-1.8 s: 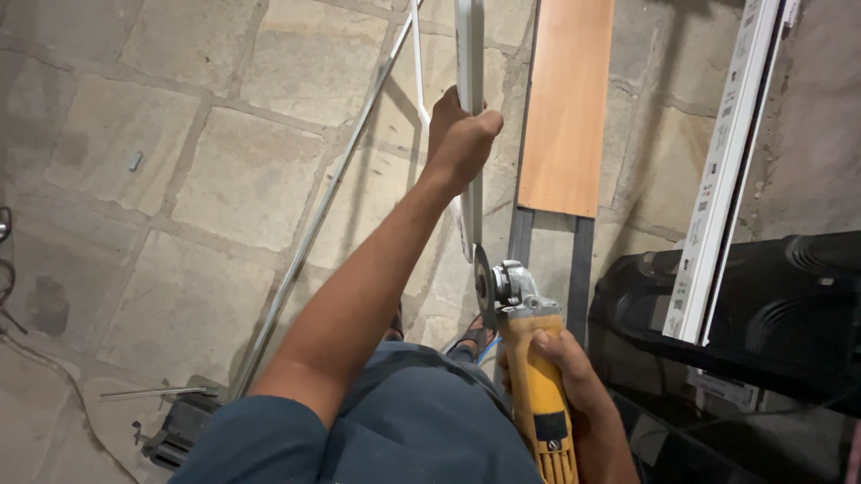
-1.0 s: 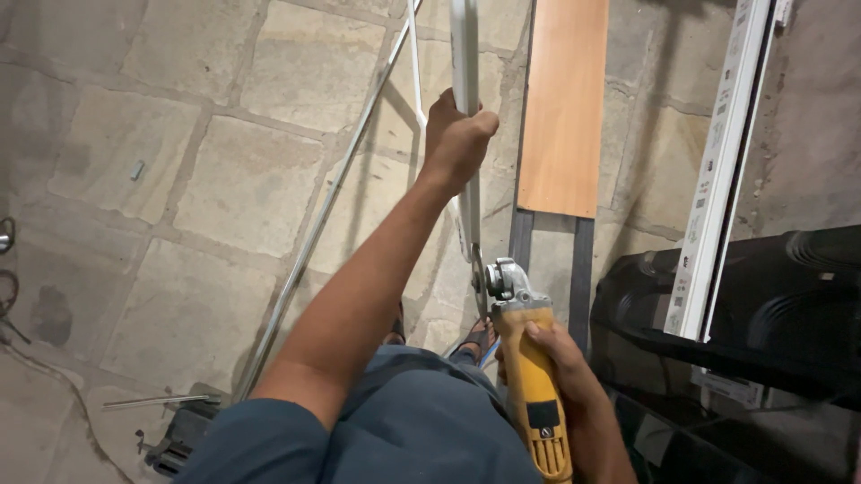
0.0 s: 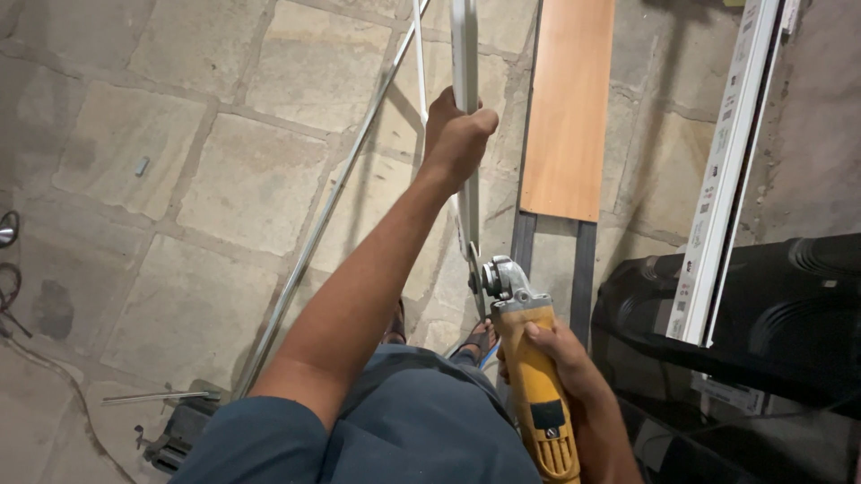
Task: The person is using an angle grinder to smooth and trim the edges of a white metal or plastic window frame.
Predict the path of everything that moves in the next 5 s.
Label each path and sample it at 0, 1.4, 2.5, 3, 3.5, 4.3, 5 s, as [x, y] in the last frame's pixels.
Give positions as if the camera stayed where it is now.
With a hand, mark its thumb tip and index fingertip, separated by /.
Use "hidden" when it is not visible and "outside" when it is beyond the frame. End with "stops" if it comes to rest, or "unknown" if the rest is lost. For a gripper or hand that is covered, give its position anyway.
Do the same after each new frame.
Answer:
yellow angle grinder: [527, 348] [547, 352] [538, 345] [538, 351] [534, 346] stops
right hand: [530, 332]/[509, 322] [553, 334]/[524, 331] [544, 331]/[514, 336] [545, 337]/[518, 337] [538, 331]/[514, 330] [538, 330]/[511, 326] [535, 332]/[511, 322]

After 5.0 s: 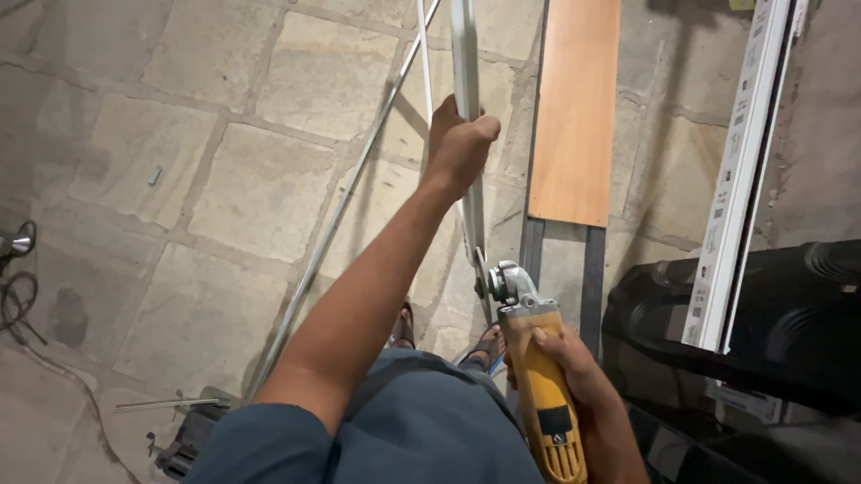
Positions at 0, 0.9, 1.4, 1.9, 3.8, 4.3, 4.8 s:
yellow angle grinder: [534, 350] [629, 381] [560, 367] [548, 389] hidden hidden [513, 294]
white uPVC window frame: [465, 74] outside [419, 13] [440, 45] outside outside outside
left hand: [489, 125]/[481, 121] [462, 18]/[454, 31] [464, 55]/[458, 66] [474, 70]/[458, 77] outside/[417, 8] outside outside
right hand: [539, 336]/[516, 329] [630, 427]/[622, 392] [528, 395]/[587, 333] [505, 409]/[584, 351] unknown

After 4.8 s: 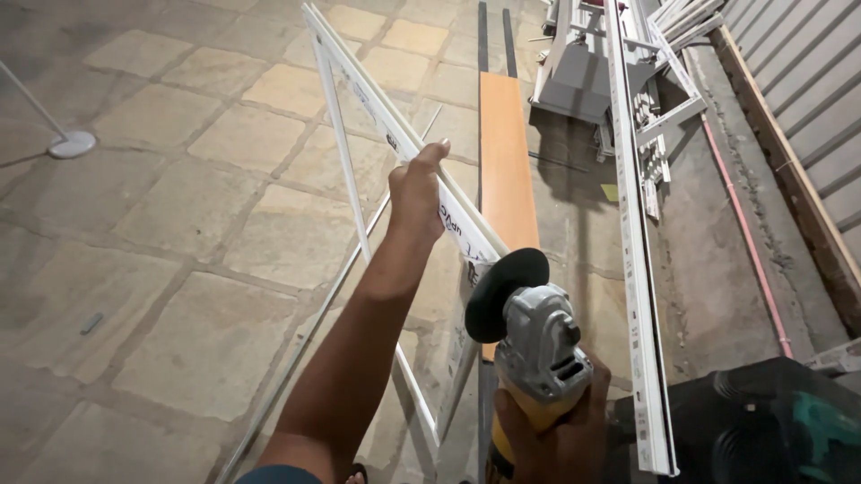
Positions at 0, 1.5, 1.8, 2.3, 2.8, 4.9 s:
yellow angle grinder: [541, 376] [580, 370] [549, 381] [607, 388] [651, 413] outside
white uPVC window frame: [401, 137] [401, 141] [401, 138] [410, 150] [421, 164] [580, 235]
left hand: [440, 143]/[436, 162] [443, 151]/[442, 168] [443, 147]/[443, 164] [458, 165]/[459, 183] [469, 177]/[462, 204] [575, 302]/[550, 305]
right hand: [501, 443]/[560, 391] [536, 388]/[592, 352] [517, 403]/[577, 353] [576, 421]/[639, 362] [624, 468]/[659, 400] outside

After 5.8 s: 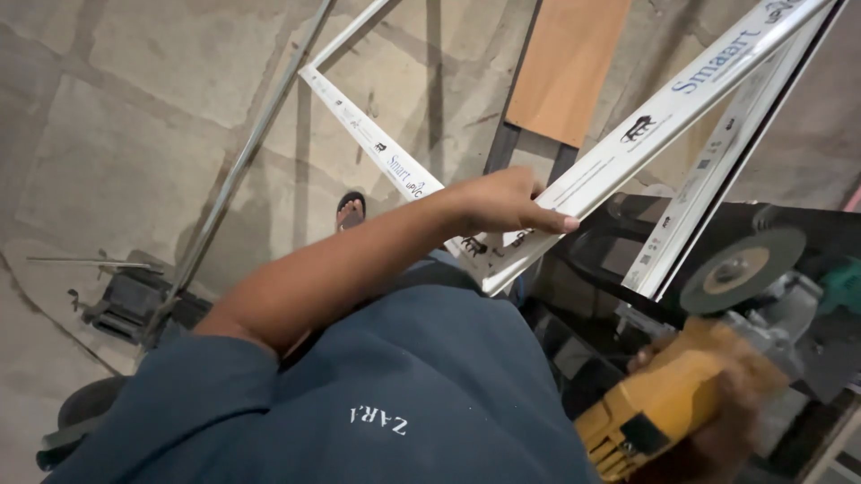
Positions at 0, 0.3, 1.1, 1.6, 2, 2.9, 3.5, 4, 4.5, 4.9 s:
yellow angle grinder: [693, 370] [687, 280] [660, 263] [698, 357] [693, 344] [600, 334] [505, 291] [480, 271] [495, 278] [474, 269]
white uPVC window frame: [592, 175] [576, 174] [404, 157] outside [259, 43] [310, 122] [322, 137] stops
left hand: [571, 228]/[555, 222] [549, 224]/[530, 226] [441, 168]/[450, 171] outside [307, 3]/outside [396, 148]/[390, 141] [418, 164]/[405, 148] stops
right hand: [719, 369]/[693, 325] [740, 290]/[688, 236] [709, 277]/[665, 218] [757, 373]/[687, 300] [738, 359]/[697, 281] [584, 343]/[608, 308] [472, 305]/[534, 258] [448, 285]/[507, 240] [464, 292]/[520, 247] [443, 286]/[500, 240]

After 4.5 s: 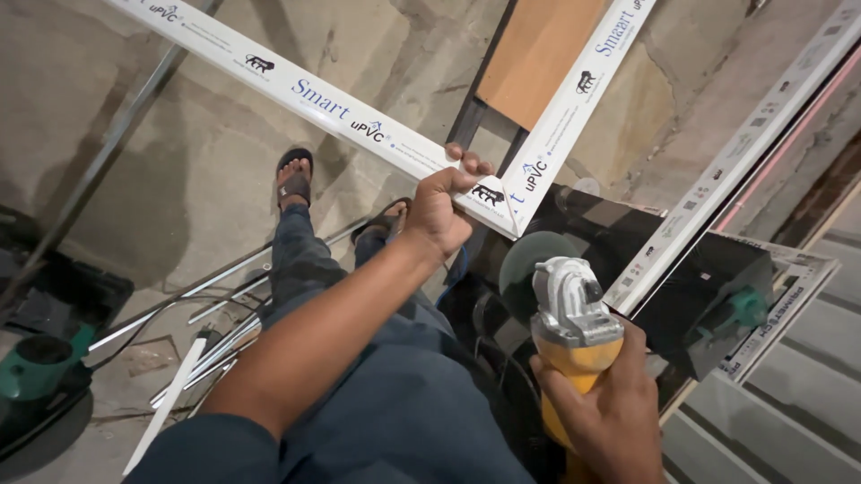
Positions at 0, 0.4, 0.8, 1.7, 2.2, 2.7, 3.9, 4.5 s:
yellow angle grinder: [574, 350] [556, 338] [568, 345] [565, 340] [567, 333] [563, 341] [559, 336] [557, 330]
right hand: [541, 361]/[601, 319] [522, 353]/[582, 309] [533, 364]/[586, 319] [530, 356]/[592, 315] [528, 347]/[592, 309] [530, 359]/[583, 319] [523, 351]/[582, 309] [526, 350]/[573, 307]

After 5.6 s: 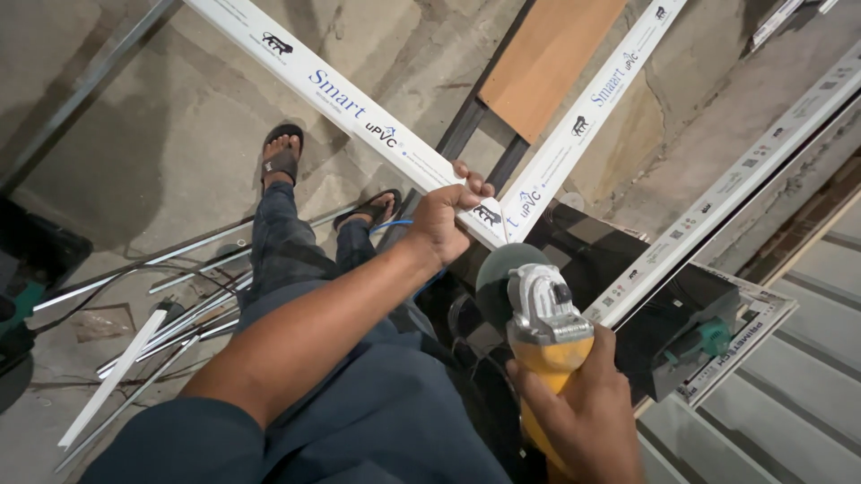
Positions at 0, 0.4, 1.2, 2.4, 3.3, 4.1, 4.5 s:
yellow angle grinder: [550, 350] [553, 370] [559, 375] [556, 354] [565, 368] [573, 387] hidden
white uPVC window frame: [373, 126] [370, 123] [370, 122] [374, 118] [374, 119] [370, 105] [376, 45]
left hand: [473, 203]/[461, 175] [473, 201]/[461, 174] [472, 199]/[461, 171] [477, 199]/[464, 170] [475, 199]/[463, 172] [480, 189]/[467, 162] [499, 118]/[491, 103]
right hand: [510, 359]/[576, 324] [520, 385]/[570, 346] [521, 389]/[583, 346] [521, 368]/[579, 332] [528, 379]/[584, 350] [546, 422]/[584, 387] unknown

